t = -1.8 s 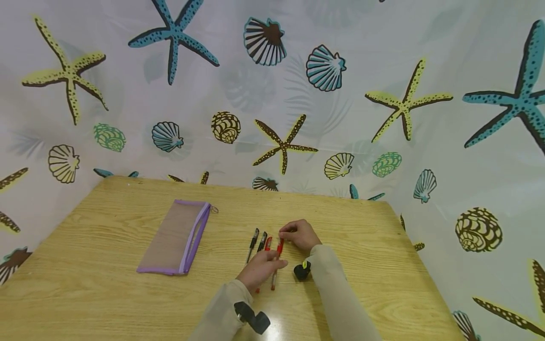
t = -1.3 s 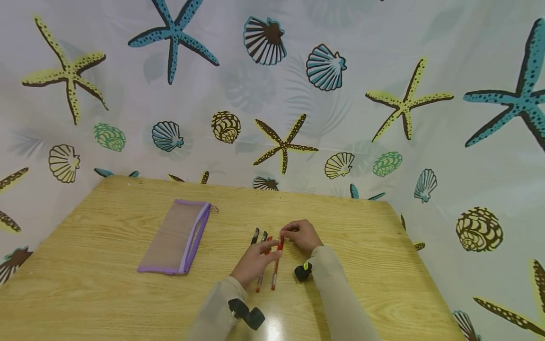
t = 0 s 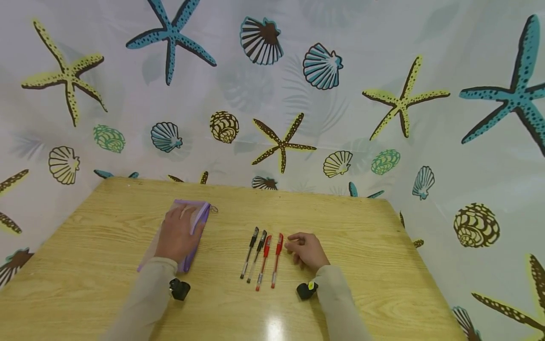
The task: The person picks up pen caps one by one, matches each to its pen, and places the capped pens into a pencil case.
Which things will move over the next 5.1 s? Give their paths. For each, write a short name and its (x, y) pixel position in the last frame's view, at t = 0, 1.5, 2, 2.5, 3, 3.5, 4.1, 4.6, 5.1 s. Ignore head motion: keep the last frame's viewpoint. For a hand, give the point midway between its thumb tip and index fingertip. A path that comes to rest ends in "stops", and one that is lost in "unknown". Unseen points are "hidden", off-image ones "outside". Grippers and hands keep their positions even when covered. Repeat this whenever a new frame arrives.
left hand: (205, 213) (196, 232) (196, 230) (192, 223) (189, 221) stops

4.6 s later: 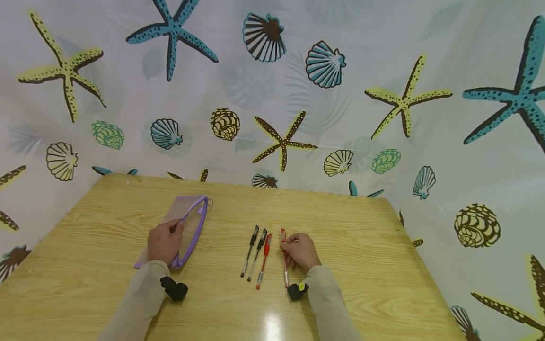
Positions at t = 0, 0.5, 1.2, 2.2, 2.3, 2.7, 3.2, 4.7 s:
red gel pen: (285, 259) (284, 258) (282, 256) (269, 245) (267, 243) (252, 237) (240, 236) (206, 232)
right hand: (284, 242) (283, 239) (282, 238) (269, 228) (266, 226) (253, 221) (242, 220) (213, 214)

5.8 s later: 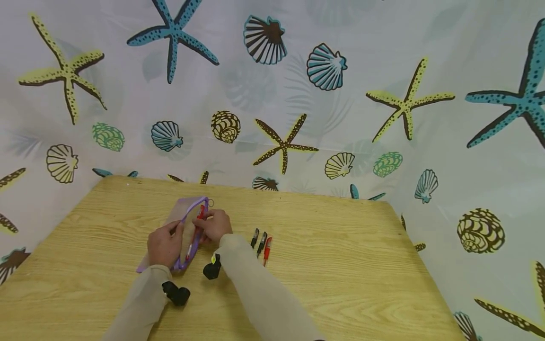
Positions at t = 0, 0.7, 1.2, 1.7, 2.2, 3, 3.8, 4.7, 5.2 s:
right hand: (202, 218) (201, 217) (203, 218) (209, 219) (215, 217) (229, 214) (250, 220) (270, 228) (274, 235)

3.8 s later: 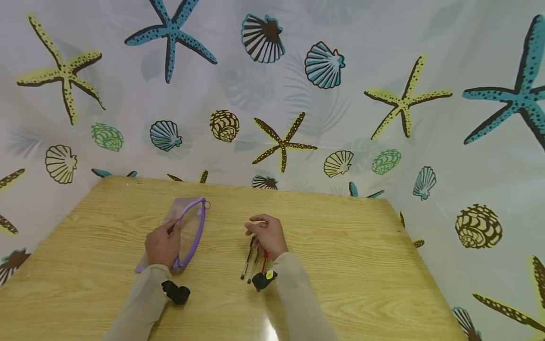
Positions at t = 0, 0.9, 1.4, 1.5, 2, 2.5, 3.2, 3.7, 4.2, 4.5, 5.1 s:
right hand: (250, 219) (270, 227) (274, 233) (273, 235) (271, 242) (269, 246) (268, 249) (267, 250) (268, 250) stops

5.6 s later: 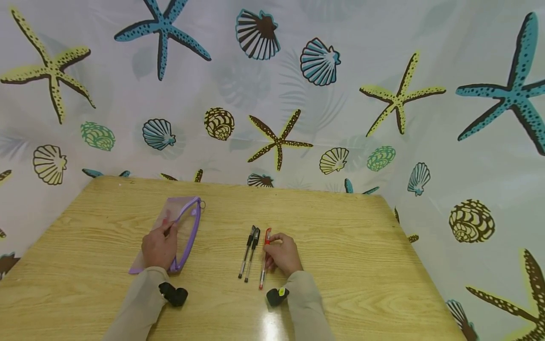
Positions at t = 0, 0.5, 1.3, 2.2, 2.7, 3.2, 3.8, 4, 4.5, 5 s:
red gel pen: (265, 259) (264, 257) (255, 251) (238, 243) (231, 237) (221, 235) (212, 233) (208, 233) (199, 234) (195, 234)
right hand: (268, 241) (267, 239) (258, 234) (242, 224) (236, 219) (227, 216) (218, 215) (214, 215) (205, 218) (202, 218)

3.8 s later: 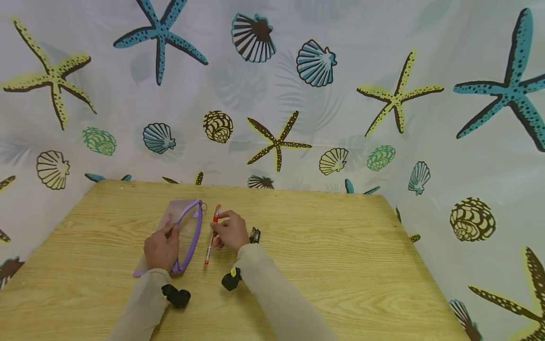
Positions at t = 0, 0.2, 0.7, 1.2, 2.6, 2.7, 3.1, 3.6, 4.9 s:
red gel pen: (212, 235) (207, 235) (199, 236) (196, 236) hidden hidden hidden hidden hidden
right hand: (218, 217) (214, 217) (205, 220) (202, 220) (201, 219) (201, 219) (204, 219) (208, 214) (229, 215)

